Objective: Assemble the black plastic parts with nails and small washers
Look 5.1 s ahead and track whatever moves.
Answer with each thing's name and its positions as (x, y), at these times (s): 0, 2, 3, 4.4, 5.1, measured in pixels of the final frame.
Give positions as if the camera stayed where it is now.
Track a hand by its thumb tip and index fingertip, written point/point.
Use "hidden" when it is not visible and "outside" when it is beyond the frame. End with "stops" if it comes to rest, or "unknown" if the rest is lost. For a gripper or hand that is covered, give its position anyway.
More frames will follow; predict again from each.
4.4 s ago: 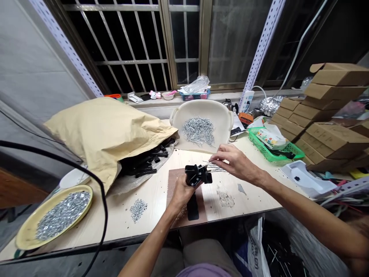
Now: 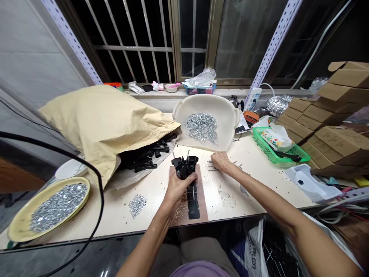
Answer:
bunch of black plastic parts: (185, 167) (190, 158) (190, 159) (163, 162) (182, 172)
small bunch of black plastic parts: hidden hidden hidden (209, 162) (183, 150)
left hand: (197, 174)/(195, 175) (193, 164)/(191, 160) (190, 160)/(191, 163) (177, 161)/(175, 165) (194, 179)/(193, 178)
right hand: (213, 163)/(213, 161) (197, 159)/(193, 154) (189, 163)/(187, 161) (199, 163)/(198, 158) (179, 157)/(185, 159)

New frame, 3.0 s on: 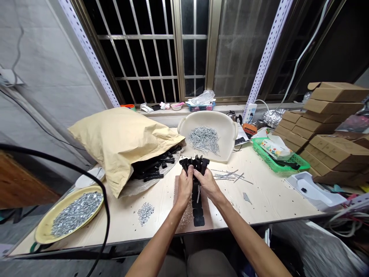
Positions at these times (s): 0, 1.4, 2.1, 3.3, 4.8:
bunch of black plastic parts: (194, 165) (172, 168) (188, 178) (191, 167) (192, 181)
small bunch of black plastic parts: hidden (212, 168) (188, 158) hidden (238, 164)
left hand: (194, 166)/(195, 170) (184, 167)/(182, 171) (199, 183)/(198, 183) (201, 170)/(200, 168) (203, 185)/(201, 181)
right hand: (194, 169)/(192, 168) (202, 169)/(202, 165) (185, 164)/(190, 166) unknown

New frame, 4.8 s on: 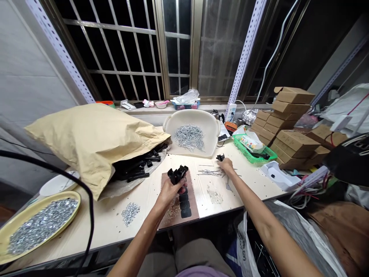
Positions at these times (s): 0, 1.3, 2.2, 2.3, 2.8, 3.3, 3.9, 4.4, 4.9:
bunch of black plastic parts: (178, 175) (180, 165) (154, 166) (165, 168) (152, 162) (176, 156) (183, 161) (181, 165) (181, 165)
small bunch of black plastic parts: (221, 158) (195, 160) (202, 164) (201, 164) (199, 162) (186, 148) hidden hidden hidden
black plastic part with nail: hidden hidden hidden hidden hidden hidden hidden (216, 183) (201, 193)
left hand: (188, 178)/(187, 176) (179, 169)/(183, 165) (164, 163)/(162, 172) (167, 166)/(165, 168) (167, 163)/(168, 168) (183, 159)/(181, 158) (182, 166)/(182, 158) (195, 168)/(205, 159) (173, 221)/(173, 196)
right hand: (218, 160)/(220, 160) (184, 160)/(185, 160) (189, 162)/(193, 166) (189, 162)/(192, 168) (188, 160)/(190, 166) (187, 150)/(183, 147) (219, 165)/(218, 160) (206, 159)/(203, 160) unknown

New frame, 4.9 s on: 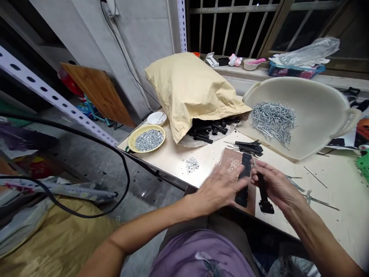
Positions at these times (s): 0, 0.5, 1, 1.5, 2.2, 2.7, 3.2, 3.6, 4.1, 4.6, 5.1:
black plastic part with nail: (277, 195) (248, 193) (252, 185) (248, 182) (248, 183) (251, 186) (251, 185) (254, 186) (278, 182) (276, 166) (277, 168)
small metal washer: hidden hidden hidden (209, 162) (226, 167) (228, 169) (228, 169) (231, 170) hidden hidden hidden
left hand: (234, 199)/(244, 178) (205, 176)/(205, 161) (206, 166)/(206, 166) (211, 163)/(211, 165) (229, 167)/(226, 163) (229, 169)/(227, 167) (229, 169)/(227, 167) (234, 170)/(231, 169) (249, 170)/(246, 164) (241, 165)/(241, 161) (239, 163)/(238, 157)

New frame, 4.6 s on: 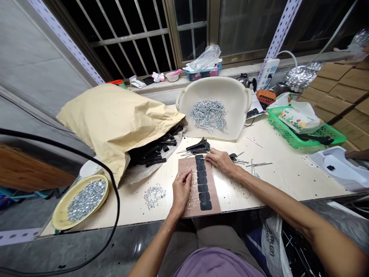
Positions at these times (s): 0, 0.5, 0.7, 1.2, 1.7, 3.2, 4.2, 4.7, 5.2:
black plastic part with nail: (221, 158) (220, 161) (220, 163) (218, 167) (219, 169) hidden hidden hidden hidden
black plastic part with nail: hidden hidden hidden hidden hidden (194, 149) (204, 178) (198, 181) (198, 177)
small metal washer: hidden hidden hidden hidden hidden hidden hidden (166, 179) (174, 173)
left hand: (192, 175)/(193, 170) (189, 174)/(189, 168) (190, 174)/(190, 168) (190, 174)/(190, 168) (190, 174)/(190, 168) (157, 187)/(161, 185) (164, 183)/(167, 179) (167, 178)/(168, 180) (174, 172)/(175, 173)
right hand: (207, 159)/(208, 160) (207, 169)/(209, 173) (208, 169)/(209, 173) (205, 170)/(206, 172) (206, 172)/(207, 175) (185, 149)/(184, 150) (195, 178)/(188, 175) (187, 181)/(181, 178) (187, 177)/(181, 173)

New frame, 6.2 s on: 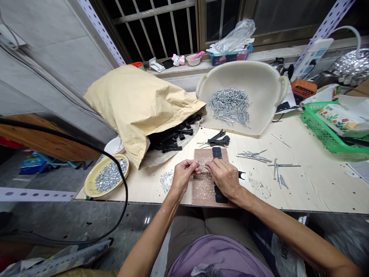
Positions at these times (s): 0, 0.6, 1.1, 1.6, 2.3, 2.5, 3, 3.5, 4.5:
black plastic part with nail: (224, 172) (223, 172) (225, 171) (225, 173) (229, 170) (235, 169) (239, 167) (240, 155) (243, 152)
left hand: (199, 162)/(198, 163) (200, 163)/(200, 164) (202, 163)/(201, 165) (203, 163)/(202, 166) (205, 163)/(206, 166) (201, 158)/(207, 158) stops
right hand: (209, 167)/(209, 168) (207, 167)/(209, 172) (209, 166)/(211, 168) (208, 168)/(210, 169) (212, 168)/(211, 168) (220, 166)/(218, 167) (227, 169)/(226, 173) (226, 161)/(225, 165) (229, 154)/(230, 156)

